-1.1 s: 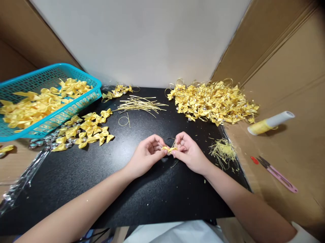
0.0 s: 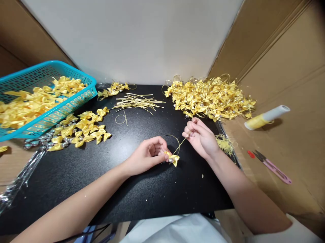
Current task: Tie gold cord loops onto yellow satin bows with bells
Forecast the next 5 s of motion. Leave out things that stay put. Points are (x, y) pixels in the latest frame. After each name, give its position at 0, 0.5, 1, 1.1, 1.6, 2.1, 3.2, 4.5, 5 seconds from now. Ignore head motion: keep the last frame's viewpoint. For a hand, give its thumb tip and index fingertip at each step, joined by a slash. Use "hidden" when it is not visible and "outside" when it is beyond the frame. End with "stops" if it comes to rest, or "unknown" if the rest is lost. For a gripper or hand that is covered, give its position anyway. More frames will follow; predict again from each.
yellow satin bow with bell: (173, 159) (169, 153) (172, 155) (172, 154) (168, 154) (170, 158) (169, 147) (173, 157) (171, 157)
left hand: (172, 157)/(165, 152) (169, 150)/(170, 152) (172, 153)/(164, 156) (172, 153)/(166, 157) (175, 160)/(172, 153) (175, 165)/(172, 158) (169, 152)/(166, 144) (173, 160)/(172, 160) (175, 165)/(171, 158)
right hand: (189, 124)/(196, 123) (190, 125)/(194, 124) (189, 122)/(191, 119) (189, 121)/(190, 119) (187, 122)/(188, 123) (187, 121)/(188, 124) (165, 153)/(168, 146) (189, 129)/(192, 122) (187, 125)/(190, 123)

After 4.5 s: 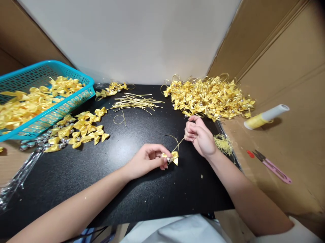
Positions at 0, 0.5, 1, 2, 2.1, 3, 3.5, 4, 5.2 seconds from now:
yellow satin bow with bell: (172, 158) (170, 158) (167, 154) (165, 155) (165, 155) (161, 154) stops
gold cord loop: (178, 144) (178, 144) (178, 144) (178, 144) (178, 144) (163, 137) (157, 135) (158, 140) (152, 158)
thin yellow thread: (178, 145) (177, 146) (175, 144) (160, 138) (161, 137) (157, 134) stops
left hand: (172, 161)/(171, 160) (174, 166)/(170, 159) (169, 158)/(168, 153) (162, 159)/(159, 156) (163, 162)/(161, 156) (163, 147)/(167, 154) (152, 137)/(146, 143) (152, 140)/(159, 139) (160, 152)/(156, 148)
right hand: (188, 129)/(191, 122) (186, 125)/(189, 123) (183, 128)/(187, 125) (158, 124)/(158, 127) (157, 123)/(159, 126) (164, 133)/(168, 135) (165, 142)/(165, 136) (163, 146)/(163, 148) (158, 160)/(157, 164)

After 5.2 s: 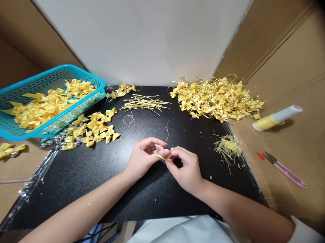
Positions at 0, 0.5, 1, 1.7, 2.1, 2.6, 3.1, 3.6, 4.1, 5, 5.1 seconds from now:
gold cord loop: (161, 157) (162, 160) (165, 162) (163, 154) (166, 158) (168, 158) (174, 162) (173, 161) (173, 160) (168, 160) (170, 159)
left hand: (170, 152)/(165, 148) (167, 154)/(163, 142) (166, 155)/(161, 148) (164, 146)/(157, 144) (168, 150)/(161, 149) (169, 150)/(161, 150) (170, 154)/(165, 146) (169, 153)/(168, 152) (169, 152)/(169, 153) (166, 151)/(166, 153) (166, 151)/(166, 153)
right hand: (167, 159)/(167, 163) (170, 159)/(167, 160) (173, 154)/(172, 157) (170, 154)/(171, 153) (170, 151)/(172, 149) (171, 150)/(173, 149) (173, 148)/(176, 148) (172, 150)/(175, 151) (171, 151)/(175, 151) (170, 156)/(173, 153) (173, 152)/(173, 160)

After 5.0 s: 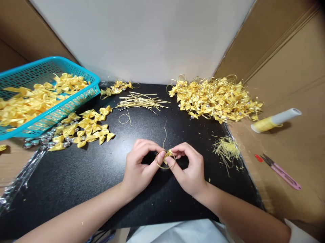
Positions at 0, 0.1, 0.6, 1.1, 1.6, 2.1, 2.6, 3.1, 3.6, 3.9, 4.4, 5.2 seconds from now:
gold cord loop: (166, 163) (168, 161) (165, 162) (170, 165) (169, 166) (173, 164) (173, 158) (172, 161) (172, 161) (171, 163) (171, 160) (172, 160)
left hand: (164, 153)/(164, 156) (164, 153)/(164, 156) (164, 153)/(164, 157) (167, 158)/(167, 159) (166, 158)/(166, 162) (166, 159)/(166, 158) (165, 158)/(163, 158) (167, 158)/(165, 159) (172, 160)/(165, 161) (172, 161)/(166, 159) (173, 160)/(168, 157) (159, 155)/(164, 147)
right hand: (168, 158)/(171, 156) (171, 155)/(172, 163) (167, 159)/(169, 159) (171, 156)/(175, 166) (170, 158)/(174, 166) (174, 154)/(178, 164) (174, 153)/(174, 159) (172, 155)/(174, 161) (173, 153)/(174, 160) (171, 154)/(172, 161) (169, 153)/(171, 160) (174, 151)/(174, 158)

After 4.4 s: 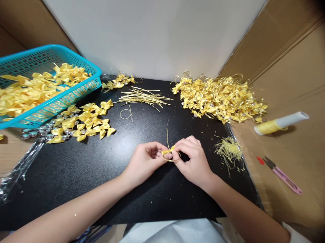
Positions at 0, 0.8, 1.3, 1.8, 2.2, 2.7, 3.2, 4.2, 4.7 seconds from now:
yellow satin bow with bell: (168, 152) (170, 150) (170, 148) (170, 147) (169, 147) (170, 149) (160, 137) (155, 139) (163, 175)
gold cord loop: (172, 158) (174, 158) (175, 158) (172, 156) (167, 148) (167, 151) (151, 139) (141, 137) (151, 164)
thin yellow thread: (168, 135) (168, 133) (168, 134) (169, 134) (168, 132) (168, 134) (169, 145) (174, 146) (171, 160)
left hand: (175, 158)/(169, 155) (161, 152)/(166, 145) (175, 155)/(170, 151) (175, 151)/(171, 151) (173, 149)/(169, 151) (173, 152)/(170, 156) (163, 139)/(162, 139) (155, 141)/(152, 141) (166, 169)/(162, 167)
right hand: (171, 151)/(173, 158) (176, 149)/(176, 156) (175, 149)/(175, 156) (175, 148)/(174, 155) (173, 149)/(170, 147) (174, 148)/(173, 152) (187, 153)/(183, 161) (198, 147)/(195, 143) (177, 144)/(178, 145)

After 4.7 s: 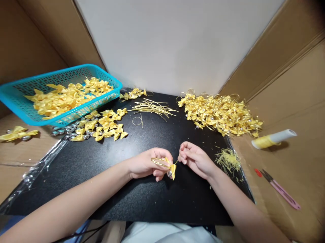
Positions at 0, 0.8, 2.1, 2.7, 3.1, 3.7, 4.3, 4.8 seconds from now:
yellow satin bow with bell: (172, 169) (173, 148) (173, 149) (173, 149) (173, 149) (174, 151) stops
gold cord loop: (160, 163) (163, 148) (164, 148) (163, 148) (162, 149) (162, 152) stops
thin yellow thread: (177, 161) (179, 153) (177, 153) (177, 152) (177, 152) hidden hidden hidden
left hand: (173, 167)/(168, 166) (174, 150)/(169, 151) (174, 151)/(170, 152) (174, 150)/(169, 154) (175, 151)/(170, 154) stops
right hand: (182, 149)/(182, 150) (184, 155)/(180, 152) (182, 154)/(177, 155) stops

